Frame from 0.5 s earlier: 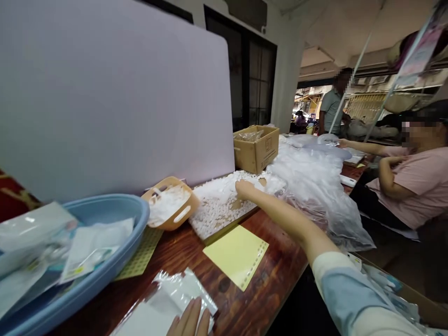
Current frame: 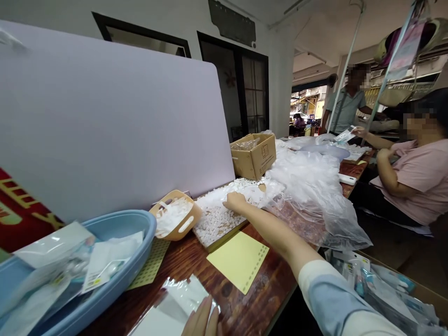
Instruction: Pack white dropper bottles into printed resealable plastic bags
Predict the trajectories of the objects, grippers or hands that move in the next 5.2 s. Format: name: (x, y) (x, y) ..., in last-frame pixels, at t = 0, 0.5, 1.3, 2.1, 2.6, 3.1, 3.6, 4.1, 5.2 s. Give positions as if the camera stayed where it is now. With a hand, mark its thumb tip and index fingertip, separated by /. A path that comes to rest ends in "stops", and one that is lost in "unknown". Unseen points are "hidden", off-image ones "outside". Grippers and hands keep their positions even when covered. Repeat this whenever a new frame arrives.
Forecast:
white dropper bottle: hidden hidden (206, 295) outside outside outside outside outside hidden
right hand: (224, 203)/(227, 199) (209, 215)/(210, 206) (198, 276)/(197, 275) (218, 233)/(219, 228) (218, 218)/(222, 215) (226, 208)/(225, 210) (194, 267)/(200, 277) (169, 335)/outside outside

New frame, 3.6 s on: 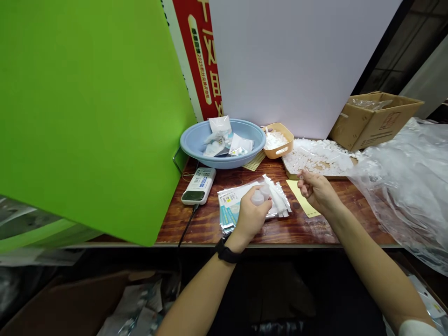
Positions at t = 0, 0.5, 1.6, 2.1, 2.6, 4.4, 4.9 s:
white dropper bottle: (258, 198) (267, 202) (267, 207) (265, 198) (271, 198) (264, 202) (268, 205)
white dropper bottle: (265, 191) (273, 196) hidden hidden hidden (267, 193) hidden
left hand: (271, 203)/(270, 196) (271, 205)/(278, 193) (262, 208)/(265, 201) (260, 202)/(260, 199) (270, 195)/(268, 197) (266, 196)/(270, 187) (269, 214)/(270, 205)
right hand: (298, 168)/(297, 177) (283, 187)/(280, 196) (282, 190)/(280, 194) (280, 190)/(283, 189) (273, 197)/(275, 200) (347, 136)/(344, 137) (286, 200)/(283, 198)

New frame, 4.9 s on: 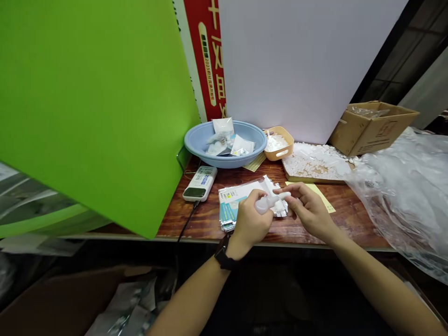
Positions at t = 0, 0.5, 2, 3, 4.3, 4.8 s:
white dropper bottle: (267, 203) (260, 210) (268, 209) (274, 211) (287, 222) (299, 199)
left hand: (268, 211)/(269, 202) (259, 214)/(261, 206) (263, 213)/(265, 208) (268, 208)/(267, 206) (288, 217)/(282, 215) (303, 206)/(307, 197)
right hand: (284, 197)/(282, 196) (271, 192)/(282, 215) (278, 207)/(276, 209) (273, 210)/(279, 218) (287, 224)/(293, 233) (328, 202)/(328, 203)

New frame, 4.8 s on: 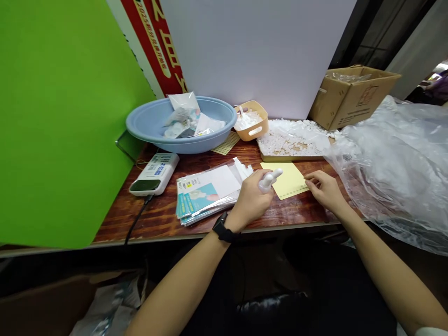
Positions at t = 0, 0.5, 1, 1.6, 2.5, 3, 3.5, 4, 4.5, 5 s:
white dropper bottle: (267, 181) (293, 171) (292, 171) (286, 173) (278, 174) (274, 179) (265, 185) (251, 166) (273, 163) (248, 176)
white dropper bottle: (264, 187) (288, 172) (287, 173) (273, 166) hidden hidden hidden (244, 177) (274, 172) (247, 188)
left hand: (272, 189)/(276, 178) (300, 179)/(296, 179) (301, 179)/(296, 178) (286, 159)/(291, 167) (273, 162)/(281, 165) (271, 166)/(279, 170) (263, 170)/(269, 173) (261, 164)/(259, 158) (250, 204)/(240, 193) (237, 192)/(241, 176)
right hand: (303, 182)/(303, 182) (305, 186)/(304, 188) (304, 186)/(303, 188) (308, 181)/(309, 185) (284, 176)/(284, 179) (277, 180)/(278, 176) (269, 186)/(267, 183) (263, 161)/(258, 172) (278, 151)/(279, 164) (244, 165)/(251, 176)

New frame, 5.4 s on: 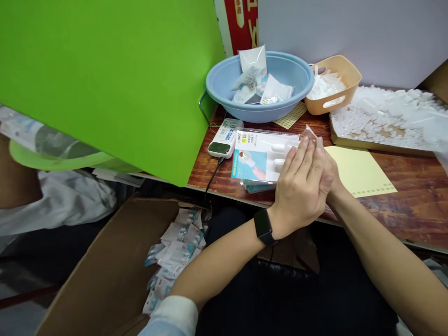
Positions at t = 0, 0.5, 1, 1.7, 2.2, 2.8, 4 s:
printed resealable plastic bag: (272, 159) (277, 165) (266, 166) (255, 170) (274, 204) (281, 200) (272, 215)
thin adhesive backing strip: hidden (282, 137) (293, 153) (312, 181) (295, 149) (313, 155) hidden
left hand: (332, 180)/(326, 146) (271, 163)/(272, 140) (263, 172)/(268, 145) (278, 179)/(280, 166) (261, 173)/(263, 179) (272, 163)/(275, 163) (257, 182)/(261, 176)
right hand: (307, 141)/(299, 143) (311, 173)/(304, 144) (289, 193)/(276, 172) (277, 201)/(283, 212) (306, 178)/(326, 135) (321, 167)/(322, 154) outside

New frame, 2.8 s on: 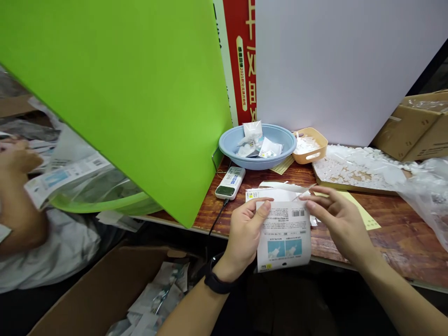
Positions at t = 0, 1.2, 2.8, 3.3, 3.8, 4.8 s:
printed resealable plastic bag: (283, 233) (275, 248) (260, 219) (276, 217) (318, 235) (308, 253)
left hand: (275, 201)/(277, 202) (265, 216)/(266, 213) (256, 194)/(261, 201) (268, 187)/(267, 189) (312, 201)/(307, 200) (281, 230)/(291, 235)
right hand: (309, 203)/(308, 194) (364, 142)/(359, 146) (301, 137)/(305, 134) (307, 170)/(304, 185) (339, 209)/(330, 214) (337, 236)/(333, 239)

